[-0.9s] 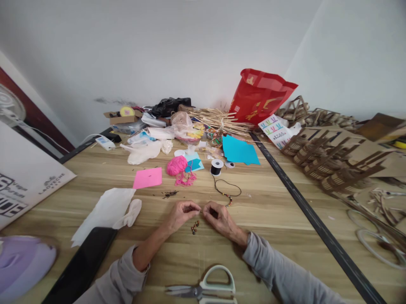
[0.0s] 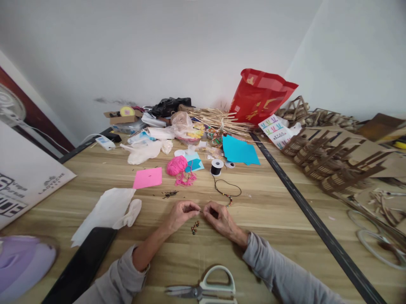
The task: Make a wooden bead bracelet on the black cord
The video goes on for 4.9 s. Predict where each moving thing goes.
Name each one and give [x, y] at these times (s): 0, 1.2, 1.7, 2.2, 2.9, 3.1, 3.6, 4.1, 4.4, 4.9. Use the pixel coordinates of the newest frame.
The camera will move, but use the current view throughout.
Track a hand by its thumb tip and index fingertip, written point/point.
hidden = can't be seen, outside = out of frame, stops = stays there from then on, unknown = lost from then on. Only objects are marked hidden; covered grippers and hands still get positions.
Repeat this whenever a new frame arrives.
black cord strung with wooden beads: [228, 203] [228, 203] [229, 203] [229, 203] [229, 203] [229, 203] [228, 203] [230, 201] [229, 201] [217, 211]
right hand: [205, 213]/[205, 216] [204, 213]/[204, 216] [201, 216]/[203, 216] [202, 216]/[204, 216] [202, 217]/[204, 217] [210, 214]/[207, 211] [202, 215]/[203, 216] [205, 211]/[204, 211] [204, 211]/[203, 211] [223, 190]/[223, 191]

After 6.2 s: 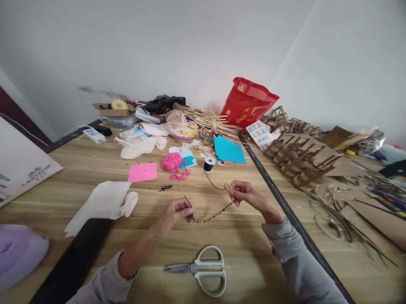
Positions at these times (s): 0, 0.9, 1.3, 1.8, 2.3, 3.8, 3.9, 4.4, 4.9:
black cord strung with wooden beads: [214, 216] [205, 230] stops
right hand: [230, 192]/[232, 195] [213, 202]/[209, 200] [218, 205]/[217, 207] [216, 209]/[213, 208] [209, 213]/[204, 215] [210, 217]/[207, 220] [209, 218]/[206, 221] [207, 219]/[206, 222] [210, 220]/[208, 218]

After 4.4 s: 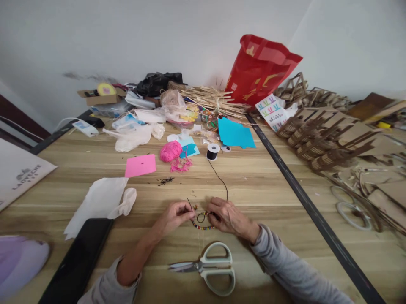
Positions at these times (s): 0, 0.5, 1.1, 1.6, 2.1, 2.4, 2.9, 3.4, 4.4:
right hand: [212, 214]/[211, 217] [215, 216]/[212, 214] [221, 222]/[215, 217] [223, 219]/[217, 216] [223, 217]/[215, 216] [226, 215]/[218, 218] [226, 216]/[218, 219] [225, 218]/[222, 224] [220, 225]/[217, 226]

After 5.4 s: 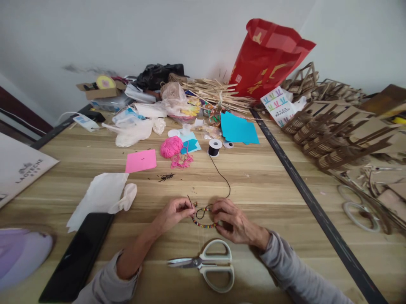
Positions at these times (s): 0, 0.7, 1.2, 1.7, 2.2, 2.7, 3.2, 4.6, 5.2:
black cord strung with wooden beads: [207, 226] [205, 227] [204, 227] [203, 227] [201, 227] [198, 226] [197, 225] [194, 222] [193, 221]
right hand: [218, 226]/[215, 226] [214, 227]/[211, 227] [211, 228]/[208, 228] [209, 229]/[205, 227] [207, 228]/[202, 229] [202, 229]/[198, 229] [200, 229]/[197, 228] [196, 225]/[194, 225] [195, 225]/[194, 224]

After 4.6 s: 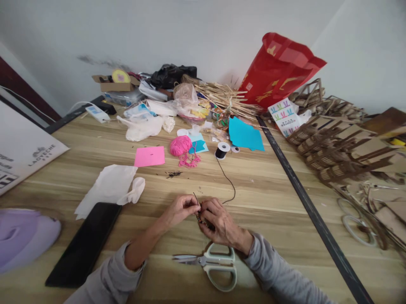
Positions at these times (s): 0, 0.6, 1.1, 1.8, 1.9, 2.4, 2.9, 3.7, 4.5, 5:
black cord strung with wooden beads: [201, 220] [200, 219] [202, 216] [212, 226] [213, 227] [217, 227] [216, 226] [217, 227] [210, 230] [207, 231]
left hand: [202, 208]/[197, 211] [202, 207]/[197, 210] [202, 208]/[197, 210] [203, 206]/[197, 208] [203, 206]/[197, 208] [207, 207]/[202, 209] [210, 206]/[204, 210] [209, 205]/[204, 209] [215, 216]/[209, 220] [211, 211]/[206, 215]
right hand: [203, 223]/[201, 223] [201, 224]/[201, 222] [201, 220]/[203, 217] [216, 203]/[217, 209] [216, 203]/[217, 208] [223, 203]/[223, 206] [217, 204]/[217, 209] [222, 213]/[219, 217] [235, 188]/[234, 194] [233, 195]/[230, 193]

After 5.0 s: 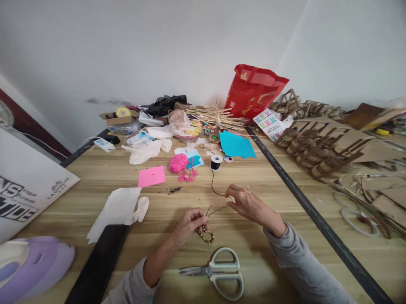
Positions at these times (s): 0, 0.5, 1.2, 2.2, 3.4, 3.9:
black cord strung with wooden beads: [208, 239] [208, 240] [208, 242] [215, 225] [209, 237] [205, 240]
left hand: [210, 219]/[206, 225] [209, 216]/[205, 222] [208, 219]/[206, 224] [203, 220]/[202, 220] [212, 223]/[213, 226] [216, 225]/[212, 228]
right hand: [229, 202]/[225, 201] [208, 219]/[206, 222] [214, 220]/[212, 225] [233, 215]/[231, 222] [214, 226]/[212, 227] [221, 216]/[220, 219]

